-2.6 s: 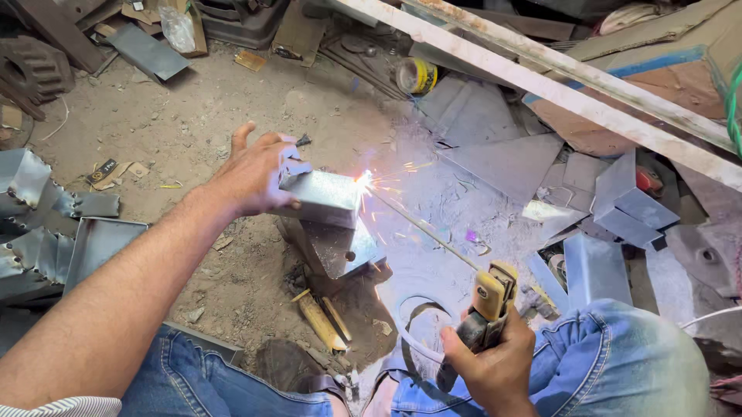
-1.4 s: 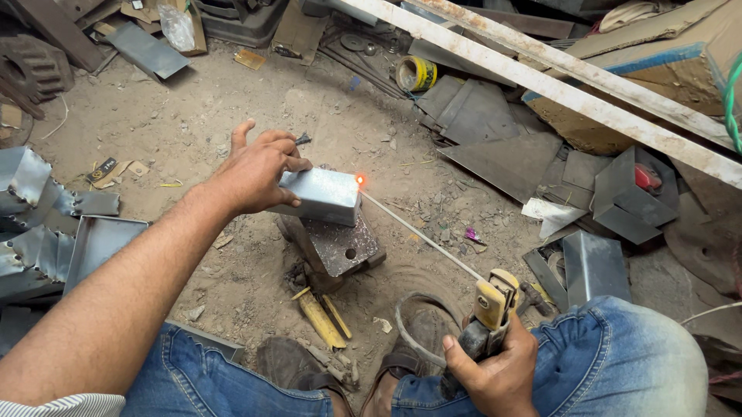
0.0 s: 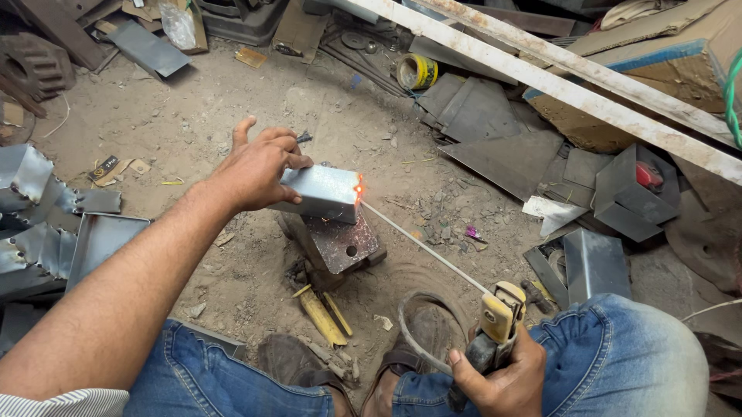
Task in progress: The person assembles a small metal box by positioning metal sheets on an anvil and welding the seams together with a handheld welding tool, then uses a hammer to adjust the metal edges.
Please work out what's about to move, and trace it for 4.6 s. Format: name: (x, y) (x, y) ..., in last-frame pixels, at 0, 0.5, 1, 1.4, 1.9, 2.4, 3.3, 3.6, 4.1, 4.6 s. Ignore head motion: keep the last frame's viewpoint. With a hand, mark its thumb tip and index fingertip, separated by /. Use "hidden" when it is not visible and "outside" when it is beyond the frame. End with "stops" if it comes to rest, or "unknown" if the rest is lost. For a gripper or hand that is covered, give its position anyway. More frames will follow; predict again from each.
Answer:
small galvanized metal box with welded corners: (319, 193) (319, 194) (319, 193) (319, 192) (319, 193) (320, 192) (323, 193) (318, 198) (312, 158) (312, 159)
yellow and black welding electrode holder with rod: (492, 336) (491, 335) (497, 334) (495, 339) (490, 338) (510, 331) (514, 324) (521, 322) (525, 315) (526, 315)
left hand: (298, 208)/(310, 166) (296, 208)/(308, 168) (296, 208)/(307, 168) (297, 207)/(309, 167) (296, 207)/(308, 168) (296, 208)/(307, 170) (296, 213)/(313, 166) (294, 212)/(304, 171) (280, 190)/(272, 142) (275, 192)/(272, 139)
right hand: (456, 352)/(479, 327) (457, 353)/(478, 325) (466, 355)/(485, 314) (459, 358)/(481, 330) (456, 355)/(475, 325) (469, 345)/(493, 319) (474, 338)/(496, 321) (478, 334)/(502, 321) (484, 322)/(507, 310) (486, 320)/(507, 311)

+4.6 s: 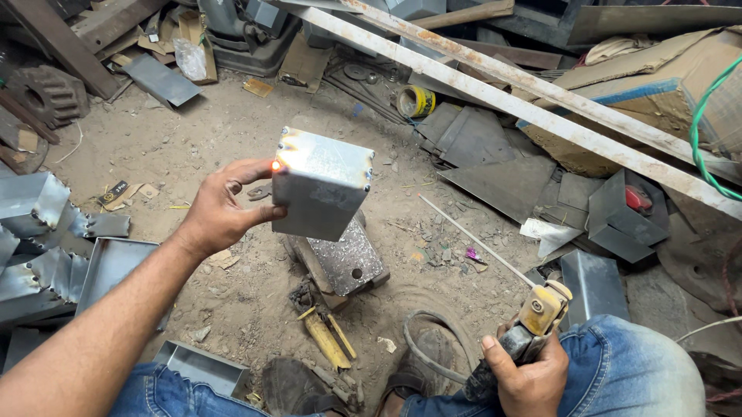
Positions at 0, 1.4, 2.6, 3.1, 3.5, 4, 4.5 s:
small galvanized metal box with welded corners: (321, 185) (332, 230) (335, 228) (336, 226) (336, 235) stops
yellow and black welding electrode holder with rod: (526, 334) (522, 333) (522, 328) (516, 326) (496, 329) (472, 289) (478, 314)
left hand: (286, 216)/(284, 168) (298, 192)/(305, 195) (310, 251)/(309, 249) (310, 239)/(305, 250) (320, 259)/(315, 264) (305, 278)/(326, 241) (311, 307)/(324, 259)
right hand: (488, 340)/(508, 330) (487, 339)/(508, 329) (492, 330)/(506, 324) (495, 323)/(505, 317) (489, 311)/(490, 311) (471, 261)/(472, 266) (488, 278)/(496, 287)

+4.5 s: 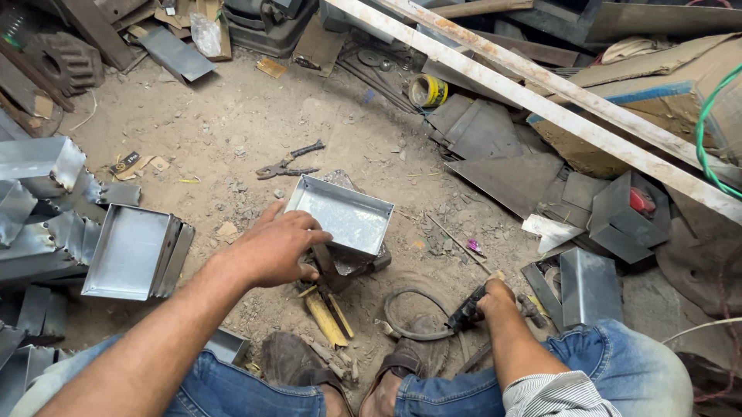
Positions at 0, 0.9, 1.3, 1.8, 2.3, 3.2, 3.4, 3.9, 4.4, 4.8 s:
small galvanized metal box with welded corners: (340, 217) (342, 215) (343, 214) (342, 213) (343, 216) (310, 205) (272, 180) (218, 160) (205, 190) (205, 190)
left hand: (313, 280)/(328, 236) (309, 243)/(318, 233) (310, 234)/(313, 232) (307, 234)/(318, 233) (312, 232)/(323, 236) (292, 217)/(289, 208) (258, 185)/(255, 176) (197, 170)/(198, 165) (148, 227)/(147, 194) outside
right hand: (487, 270)/(493, 279) (441, 238)/(450, 211) (428, 244)/(436, 219) (435, 238)/(443, 214) (437, 235)/(446, 213) (445, 230)/(448, 210) (444, 231)/(448, 212) (433, 240)/(438, 224) (410, 236)/(414, 220) (407, 240)/(406, 220)

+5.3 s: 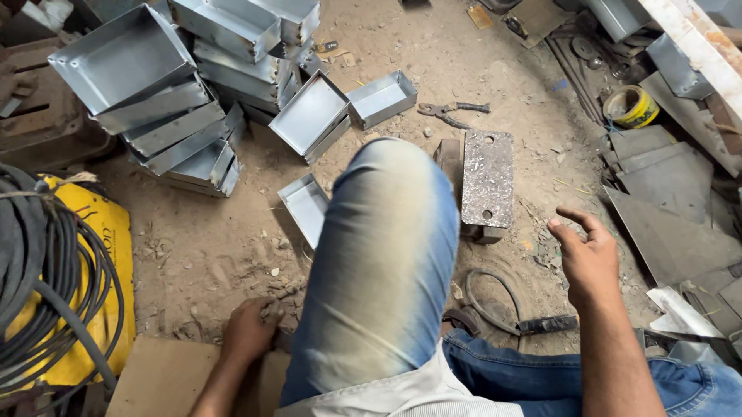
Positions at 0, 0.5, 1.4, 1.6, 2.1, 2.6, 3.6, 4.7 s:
yellow and black welding electrode holder with rod: (548, 324) (548, 324) (548, 324) (548, 324) (548, 324) (548, 324) (548, 324) (567, 313)
small folded galvanized metal box: (306, 208) (306, 208) (298, 189) (313, 180) (265, 190) (237, 139) (482, 143) (511, 152)
left hand: (280, 313)/(271, 301) (294, 252)/(309, 226) (309, 214)/(310, 214) (300, 200)/(297, 198) (226, 191)/(238, 188) (193, 165)/(209, 152) (506, 123)/(503, 127) (474, 154)/(512, 125)
right hand: (550, 225)/(555, 210) (560, 231)/(565, 218) (556, 232)/(565, 221) (555, 229)/(562, 218) (555, 228)/(564, 217) (553, 225)/(561, 215) (567, 269)/(582, 267) (570, 299)/(564, 308)

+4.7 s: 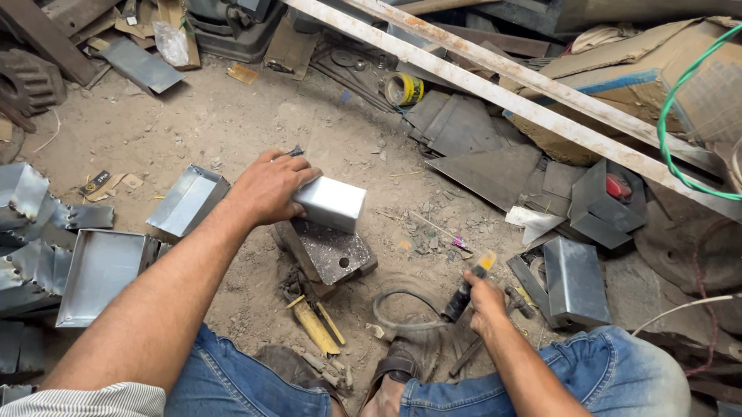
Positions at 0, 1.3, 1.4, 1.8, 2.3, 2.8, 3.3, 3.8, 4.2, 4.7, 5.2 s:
yellow and black welding electrode holder with rod: (468, 287) (493, 295) (490, 299) (473, 300) (470, 293) (467, 295) (469, 295) (466, 296) (469, 296) (468, 298) (455, 306)
left hand: (301, 217)/(317, 173) (288, 215)/(291, 177) (291, 214)/(295, 177) (294, 216)/(300, 179) (294, 217)/(298, 178) (289, 213)/(293, 186) (291, 216)/(298, 178) stops
right hand: (466, 269)/(467, 279) (465, 305)/(485, 285) (458, 313)/(477, 296) (445, 312)/(465, 306) (441, 307)/(458, 303) (442, 309)/(460, 290) (440, 307)/(457, 302) (439, 308)/(454, 302) (440, 309)/(458, 303) (434, 309)/(451, 304) (434, 323)/(447, 300)

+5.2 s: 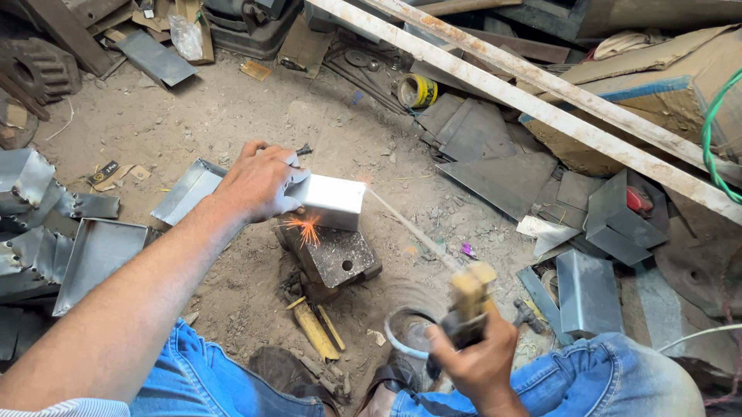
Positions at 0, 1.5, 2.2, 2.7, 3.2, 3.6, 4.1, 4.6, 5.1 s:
yellow and black welding electrode holder with rod: (464, 316) (477, 312) (468, 312) (460, 318) (446, 323) (465, 311) stops
left hand: (295, 208)/(307, 178) (311, 200)/(311, 144) (298, 213)/(305, 181) (299, 216)/(307, 176) (297, 211)/(305, 174) (297, 213)/(305, 175) (297, 213)/(307, 176) (297, 217)/(305, 178) (299, 210)/(308, 175)

